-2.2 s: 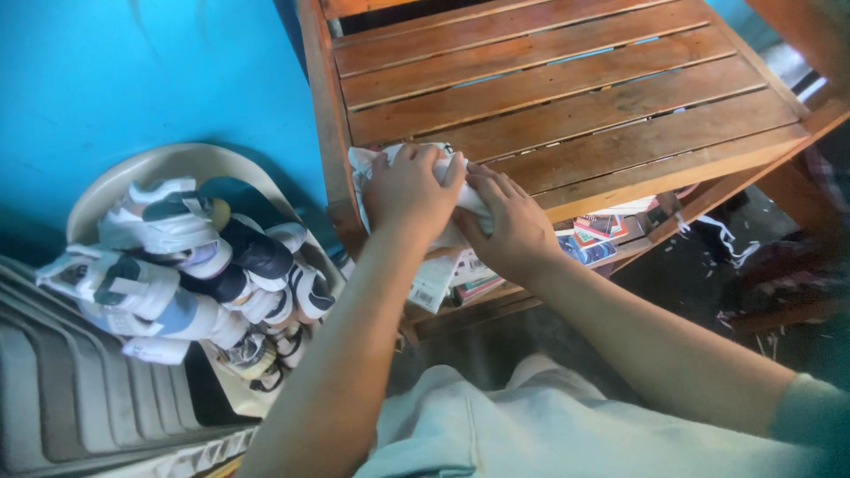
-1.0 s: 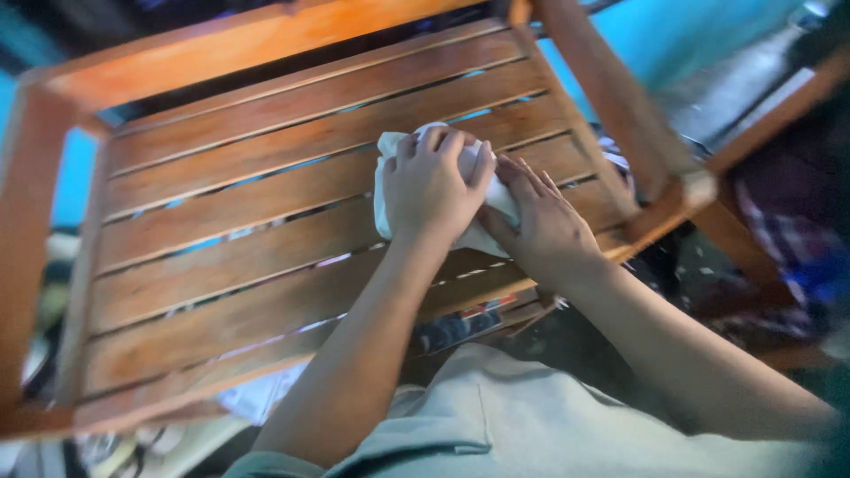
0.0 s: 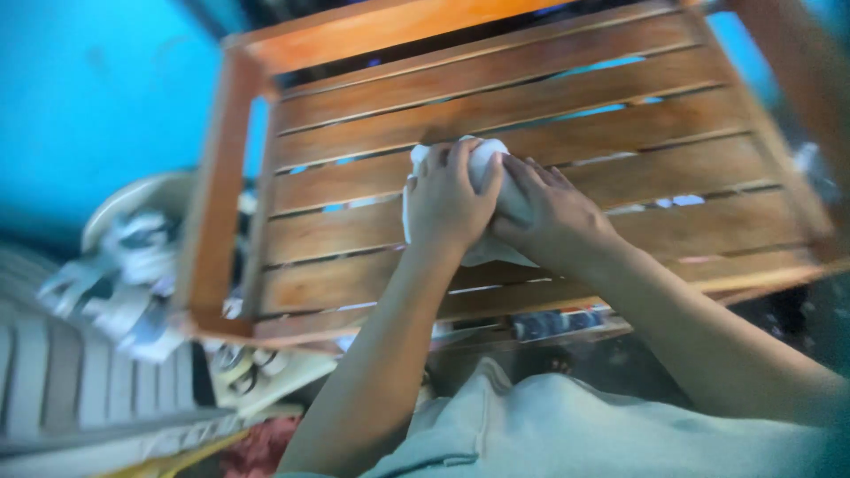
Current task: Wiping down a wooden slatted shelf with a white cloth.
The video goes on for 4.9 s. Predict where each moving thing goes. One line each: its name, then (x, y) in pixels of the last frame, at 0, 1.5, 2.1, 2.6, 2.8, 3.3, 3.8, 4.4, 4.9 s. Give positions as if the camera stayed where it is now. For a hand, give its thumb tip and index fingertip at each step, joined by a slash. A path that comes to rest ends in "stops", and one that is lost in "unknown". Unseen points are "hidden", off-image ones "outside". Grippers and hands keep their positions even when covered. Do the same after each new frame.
white cloth: (467, 202) (605, 135) (682, 137) (498, 171) (440, 181) (405, 217) (569, 215) (651, 101) (646, 71)
left hand: (500, 161)/(475, 145) (668, 104)/(638, 94) (754, 106)/(704, 99) (531, 140)/(508, 120) (451, 187)/(410, 134) (358, 232)/(353, 200) (605, 208)/(627, 178) (668, 67)/(682, 53) (663, 37)/(664, 22)
right hand: (487, 227)/(509, 158) (632, 159)/(668, 117) (696, 160)/(747, 114) (519, 182)/(540, 138) (466, 196)/(472, 145) (358, 228)/(369, 184) (561, 232)/(568, 207) (650, 81)/(651, 71) (619, 66)/(631, 33)

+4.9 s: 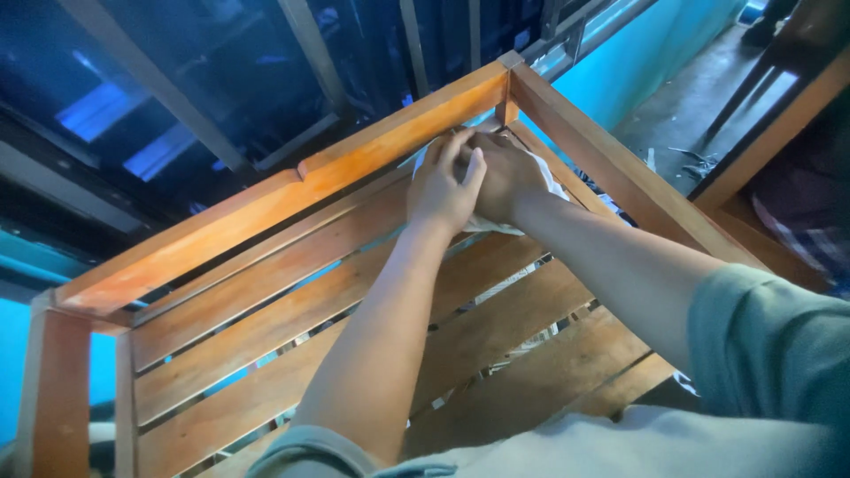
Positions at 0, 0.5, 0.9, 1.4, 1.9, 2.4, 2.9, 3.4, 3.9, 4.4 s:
white cloth: (481, 179) (470, 239) (382, 341) (250, 444) (309, 453) (491, 342) (581, 290) (526, 322) (336, 468) outside
left hand: (479, 154)/(474, 134) (462, 215)/(452, 213) (360, 328)/(353, 310) (220, 447)/(207, 433) (239, 451)/(270, 438) (451, 304)/(448, 298) (561, 227)/(544, 239) (481, 267)/(476, 269) (264, 430)/(280, 416) outside
right hand: (455, 182)/(452, 150) (449, 241)/(451, 221) (363, 344)/(367, 326) (234, 463)/(226, 436) outside/(271, 441) (468, 378)/(455, 331) (553, 316)/(579, 242) (494, 363)/(509, 288) outside/(292, 438) outside

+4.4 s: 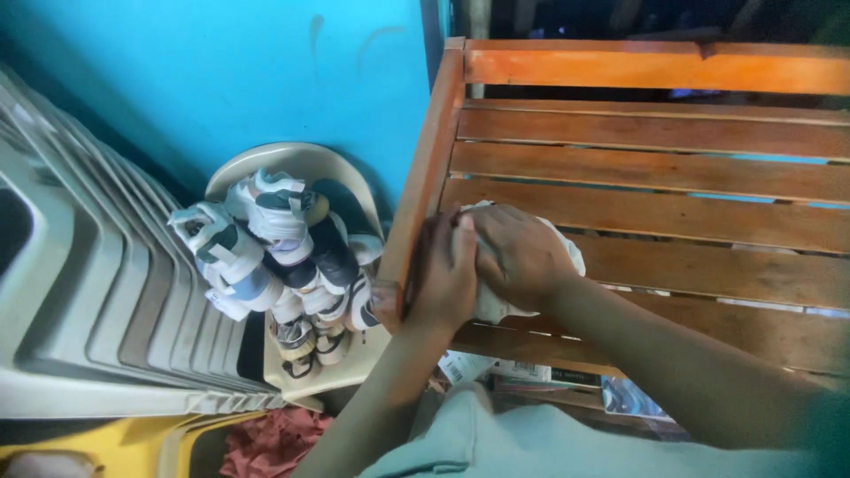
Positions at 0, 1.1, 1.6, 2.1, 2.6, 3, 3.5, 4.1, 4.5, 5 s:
white cloth: (498, 259) (798, 264) (816, 240) (787, 221) (712, 262) (517, 284) (495, 229) (720, 297) (746, 283) (732, 284)
left hand: (470, 218)/(462, 205) (806, 225)/(786, 200) (816, 204)/(796, 186) (792, 174)/(764, 176) (696, 227)/(690, 212) (484, 267)/(477, 244) (458, 212)/(451, 195) (707, 281)/(674, 244) (722, 261)/(697, 233) (707, 258)/(683, 231)
right hand: (468, 255)/(467, 226) (786, 250)/(809, 223) (818, 219)/(833, 197) (778, 198)/(793, 175) (700, 256)/(708, 224) (491, 287)/(509, 246) (478, 229)/(480, 189) (713, 292)/(710, 249) (745, 269)/(736, 237) (734, 271)/(723, 230)

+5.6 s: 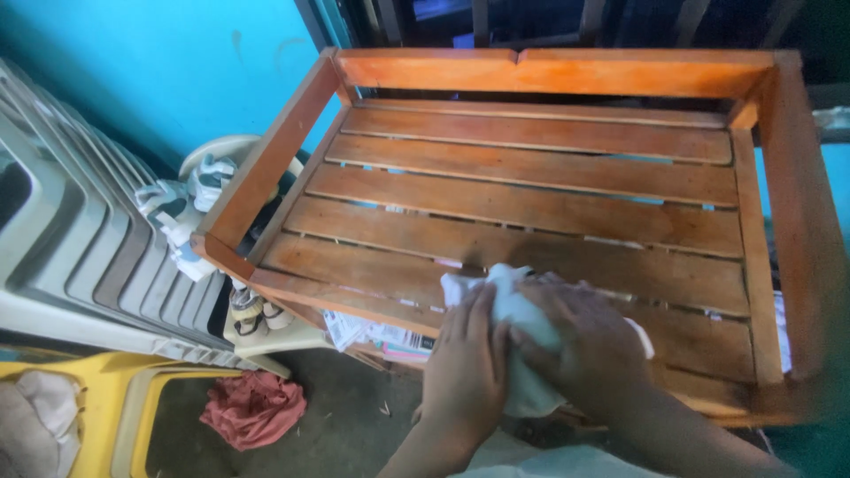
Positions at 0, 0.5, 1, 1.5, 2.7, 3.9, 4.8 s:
white cloth: (531, 339) (398, 289) (328, 243) (375, 177) (412, 243) (395, 185) (631, 225)
left hand: (505, 326)/(489, 289) (379, 290)/(365, 254) (307, 238)/(294, 220) (360, 154)/(346, 137) (393, 231)/(387, 211) (387, 175)/(382, 139) (638, 211)/(670, 188)
right hand: (512, 335)/(528, 281) (385, 290)/(393, 234) (306, 228)/(308, 202) (359, 155)/(372, 140) (404, 242)/(427, 207) (380, 155)/(415, 141) (656, 210)/(693, 207)

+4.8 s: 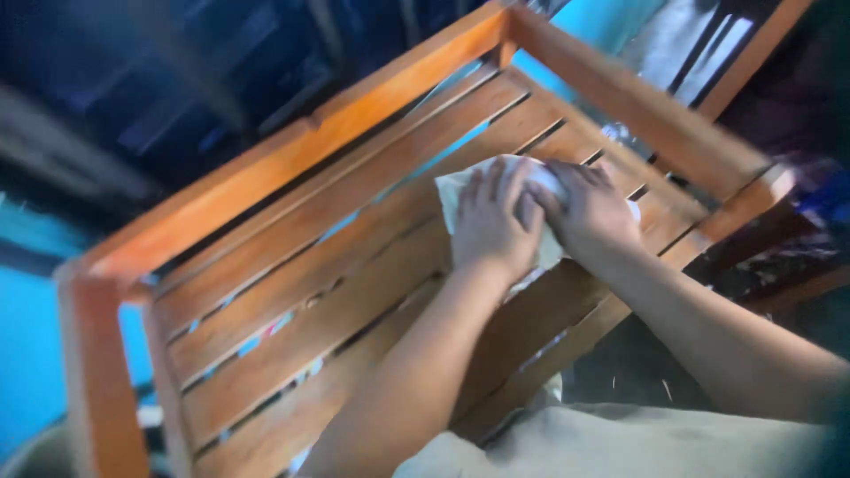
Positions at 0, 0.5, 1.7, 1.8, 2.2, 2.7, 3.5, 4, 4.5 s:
white cloth: (529, 214) (525, 130) (429, 307) (430, 284) (465, 181) (481, 139) (433, 317) (408, 397) (476, 270)
left hand: (530, 202)/(529, 166) (537, 109)/(527, 82) (425, 272)/(413, 255) (422, 246)/(410, 231) (460, 142)/(451, 134) (478, 101)/(470, 105) (431, 298)/(423, 279) (404, 384)/(395, 361) (484, 242)/(471, 229)
right hand: (535, 189)/(548, 165) (531, 102)/(540, 94) (440, 307)/(439, 255) (442, 274)/(436, 229) (477, 168)/(472, 139) (487, 121)/(478, 107) (445, 322)/(450, 273) (431, 405)/(433, 337) (483, 268)/(491, 224)

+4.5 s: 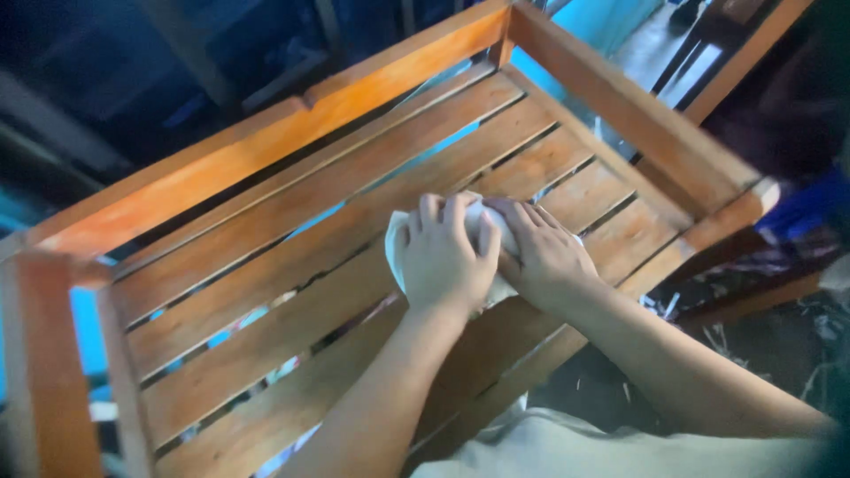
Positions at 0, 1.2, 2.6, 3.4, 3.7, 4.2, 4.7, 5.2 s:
white cloth: (475, 250) (510, 172) (394, 401) (500, 147) (499, 104) (495, 159) (439, 299) (386, 368)
left hand: (487, 220)/(473, 207) (533, 132)/(506, 133) (386, 349)/(372, 313) (492, 101)/(489, 110) (496, 59)/(492, 82) (498, 114)/(490, 132) (426, 259)/(426, 266) (363, 334)/(367, 335)
right hand: (484, 248)/(492, 205) (527, 171)/(543, 143) (406, 415)/(399, 350) (505, 122)/(498, 104) (504, 86)/(509, 49) (504, 142)/(513, 121) (447, 291)/(460, 252) (395, 367)/(407, 314)

